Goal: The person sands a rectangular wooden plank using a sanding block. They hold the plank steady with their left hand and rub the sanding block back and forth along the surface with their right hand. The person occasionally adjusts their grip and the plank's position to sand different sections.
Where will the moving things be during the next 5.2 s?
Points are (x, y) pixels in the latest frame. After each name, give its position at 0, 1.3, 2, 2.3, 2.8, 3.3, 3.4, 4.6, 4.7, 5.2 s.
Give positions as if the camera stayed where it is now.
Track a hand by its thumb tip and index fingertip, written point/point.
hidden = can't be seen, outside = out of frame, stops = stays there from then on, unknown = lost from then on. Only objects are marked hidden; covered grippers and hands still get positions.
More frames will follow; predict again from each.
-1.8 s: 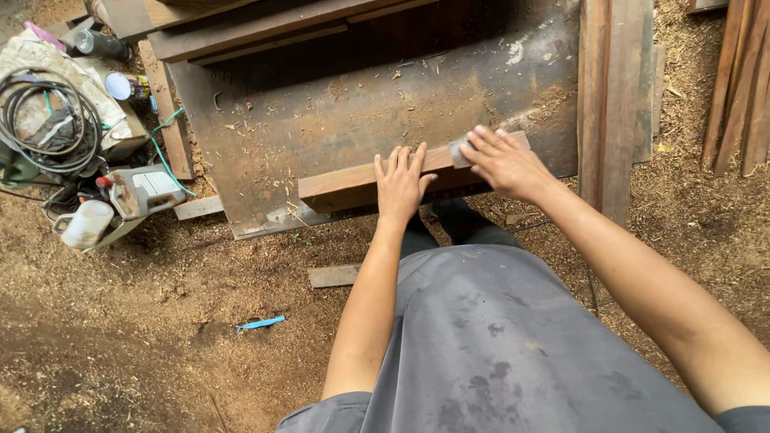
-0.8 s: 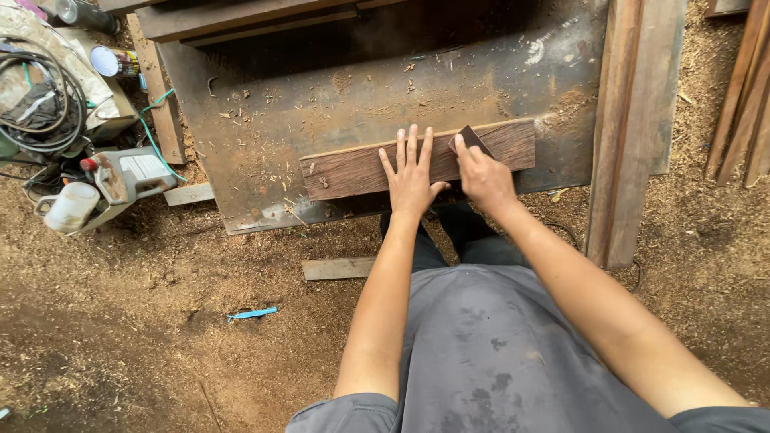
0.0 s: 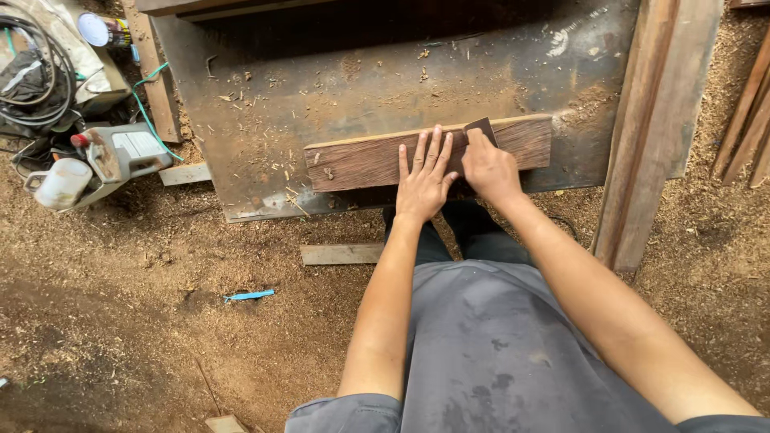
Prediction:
reddish-brown wooden plank: (428, 153) (406, 172) (402, 175) (401, 169) (414, 169) (425, 161) (427, 164) (436, 138) (436, 136) (422, 177)
small dark sanding block: (480, 133) (347, 156) (337, 157) (340, 179) (402, 171) (456, 154) (504, 153) (492, 103) (494, 102) (485, 145)
left hand: (457, 174)/(450, 136) (312, 200)/(299, 175) (300, 197)/(303, 185) (309, 200)/(297, 172) (348, 213)/(335, 163) (383, 201)/(377, 145) (388, 201)/(385, 145) (413, 172)/(409, 131) (404, 160)/(409, 127) (394, 200)/(391, 163)
right hand: (471, 147)/(475, 134) (336, 169)/(337, 157) (326, 174)/(326, 163) (338, 192)/(336, 179) (395, 181)/(398, 172) (451, 163)/(455, 151) (479, 157)/(484, 151) (482, 124)/(493, 85) (481, 122)/(489, 89) (473, 160)/(474, 139)

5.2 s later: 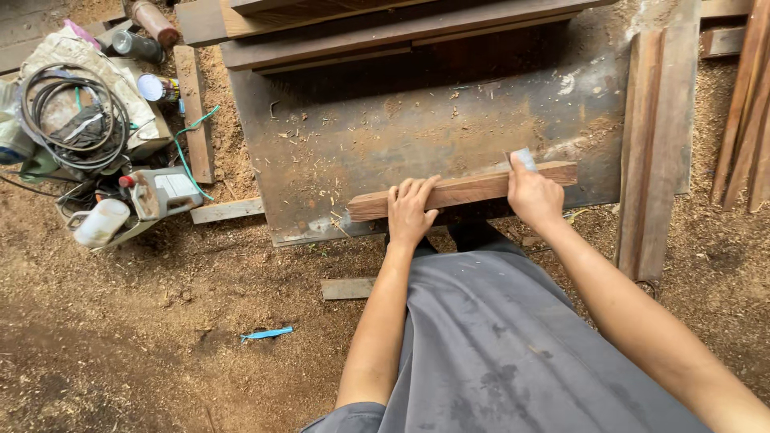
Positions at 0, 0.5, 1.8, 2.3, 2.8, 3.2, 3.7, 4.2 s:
small dark sanding block: (522, 162) (484, 176) (368, 201) (374, 202) (428, 192) (458, 184) (503, 176) (535, 174)
left hand: (436, 213)/(436, 178) (401, 222)/(398, 187) (365, 212)/(366, 199) (368, 217)/(364, 195) (401, 225)/(398, 186) (443, 214)/(446, 180) (482, 200)/(486, 173) (496, 203)/(500, 166)
right hand: (511, 176)/(511, 158) (469, 181)/(473, 181) (369, 219)/(364, 195) (374, 215)/(372, 190) (422, 208)/(423, 183) (454, 196)/(458, 175) (500, 192)/(502, 164) (531, 189)/(534, 161)

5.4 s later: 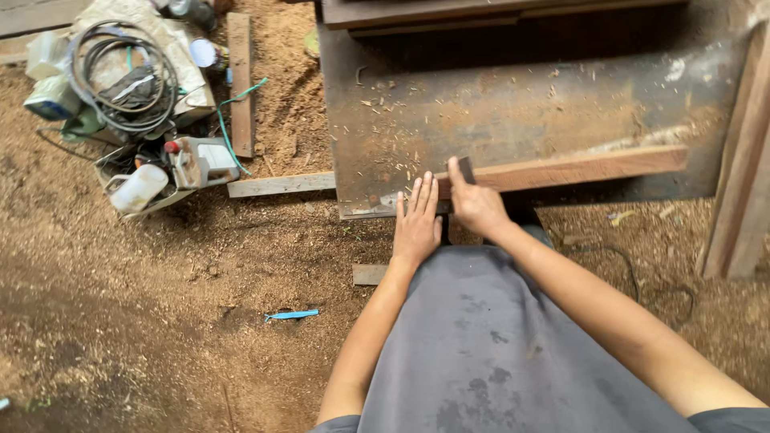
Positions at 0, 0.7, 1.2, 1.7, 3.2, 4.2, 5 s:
reddish-brown wooden plank: (551, 171) (541, 176) (541, 175) (550, 174) (567, 155) (560, 165) (544, 164)
small dark sanding block: (463, 172) (504, 174) (493, 175) (525, 175) (608, 141) (511, 161) (524, 166)
left hand: (436, 220)/(433, 181) (429, 191)/(428, 176) (439, 208)/(432, 180) (459, 214)/(458, 174) (560, 200)/(574, 156) (450, 211)/(444, 169) (428, 204)/(427, 171)
right hand: (454, 191)/(457, 158) (486, 184)/(503, 160) (476, 190)/(492, 159) (514, 187)/(524, 159) (598, 159)/(612, 127) (496, 174)/(507, 145) (502, 178)/(514, 149)

